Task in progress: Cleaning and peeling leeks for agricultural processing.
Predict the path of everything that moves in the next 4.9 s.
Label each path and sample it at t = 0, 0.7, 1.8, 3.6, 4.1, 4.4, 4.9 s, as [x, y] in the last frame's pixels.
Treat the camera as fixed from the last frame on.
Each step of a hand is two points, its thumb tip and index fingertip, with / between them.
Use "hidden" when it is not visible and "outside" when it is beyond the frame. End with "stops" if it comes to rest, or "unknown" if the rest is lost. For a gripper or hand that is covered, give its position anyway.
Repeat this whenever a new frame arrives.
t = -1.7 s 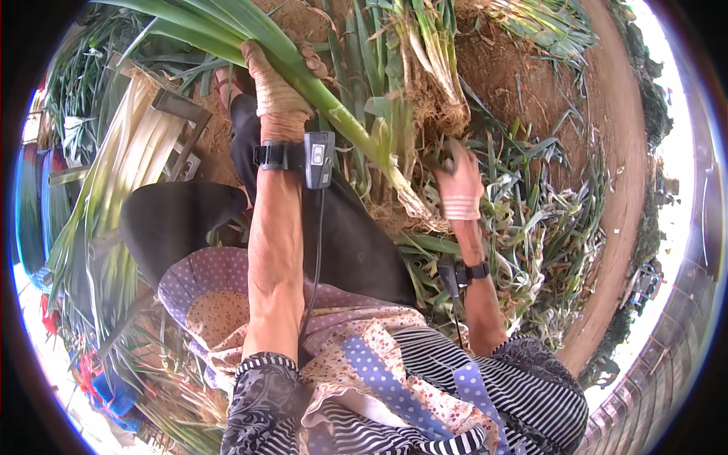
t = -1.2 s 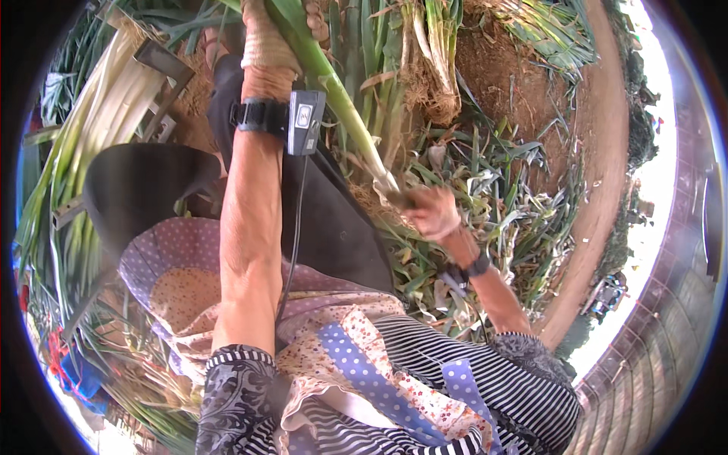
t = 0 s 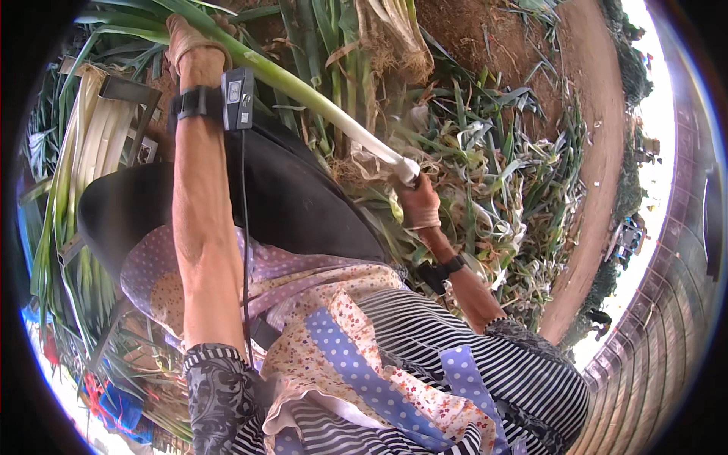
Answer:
large leek with green leaves: [259, 66] [237, 61] [146, 65] [130, 198] [141, 180] [142, 167] [113, 186]
left hand: [169, 16]/[200, 15] [174, 12]/[193, 11] [68, 79]/[130, 33] [39, 236]/[49, 196] [31, 256]/[41, 211] [27, 251]/[48, 202] unknown
right hand: [391, 185]/[409, 170] [410, 275]/[425, 265] [217, 84]/[258, 25] [341, 153]/[331, 142] [443, 175]/[448, 175] [456, 201]/[460, 198] [297, 140]/[320, 92]

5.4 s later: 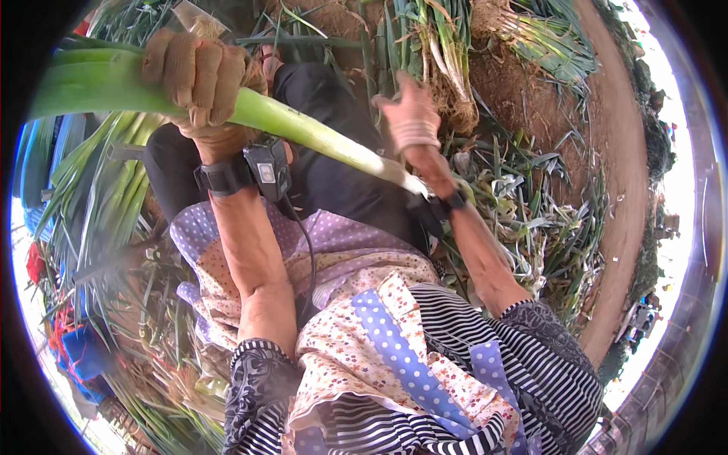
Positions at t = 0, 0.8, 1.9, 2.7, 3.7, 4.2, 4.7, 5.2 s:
large leek with green leaves: [245, 107] [246, 114] [237, 106] [218, 110] [208, 97] [262, 30] [266, 42] [203, 91]
long outer leek leaf with white sheath: hidden hidden hidden hidden hidden hidden [523, 156] [548, 258]
left hand: [156, 61]/[152, 92] [145, 55]/[158, 77] [143, 54]/[146, 70] [92, 112]/[137, 89] [105, 94]/[148, 75] [228, 10]/[241, 9] [246, 8]/[253, 19] [158, 65]/[170, 65]
right hand: [378, 101]/[400, 76] [415, 144]/[421, 129] [442, 205]/[443, 202] [436, 204]/[441, 196] [472, 229]/[475, 224] [380, 86]/[394, 68] [537, 142]/[528, 126] [551, 243]/[550, 236]

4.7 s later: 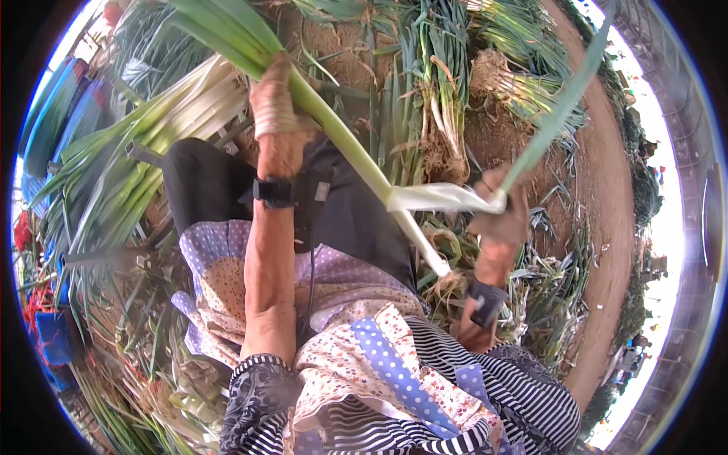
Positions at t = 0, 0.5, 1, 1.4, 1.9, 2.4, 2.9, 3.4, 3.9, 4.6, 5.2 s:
large leek with green leaves: [296, 85] [230, 117] [221, 132] [212, 147] [218, 145] [214, 122] [221, 107] [240, 87] [277, 78] [272, 92] [272, 95]
long outer leek leaf with white sheath: [498, 199] [527, 301] [500, 332] [503, 296] stops
left hand: [284, 50]/[287, 62] [195, 81]/[204, 84] [121, 135]/[142, 105] [106, 142]/[141, 115] [140, 99]/[150, 100] [114, 104]/[164, 73] [137, 85]/[191, 46] [162, 94]/[251, 35] [207, 61]/[295, 24] [215, 47]/[281, 40] [188, 86]/[284, 49]
right hand: [516, 192]/[509, 179] [531, 289]/[531, 283] [533, 323]/[530, 325] [461, 212]/[476, 204] [408, 180]/[414, 172] [401, 208]/[413, 189] [348, 148]/[382, 111] [367, 103]/[386, 102] [369, 102]/[381, 92] [355, 100]/[370, 97] [329, 129]/[338, 114]

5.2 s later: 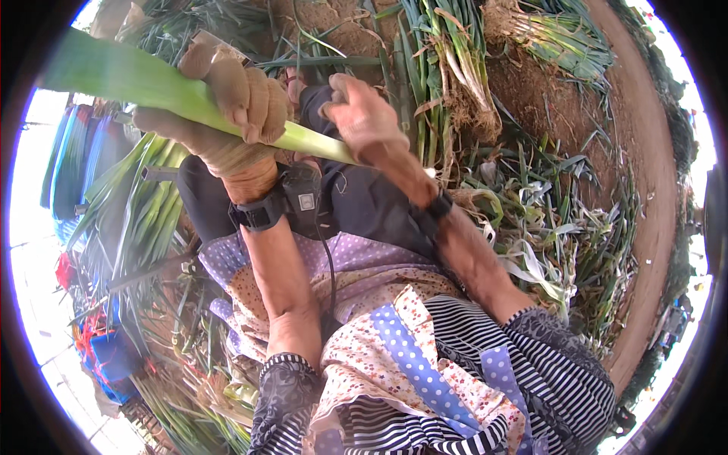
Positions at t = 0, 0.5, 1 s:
large leek with green leaves: [216, 110] [232, 127] [238, 130]
left hand: [137, 134]/[206, 63] [125, 132]/[179, 80] [124, 126]/[176, 81]
right hand: [329, 107]/[336, 89] [414, 153]/[413, 127] [418, 169]/[414, 168]

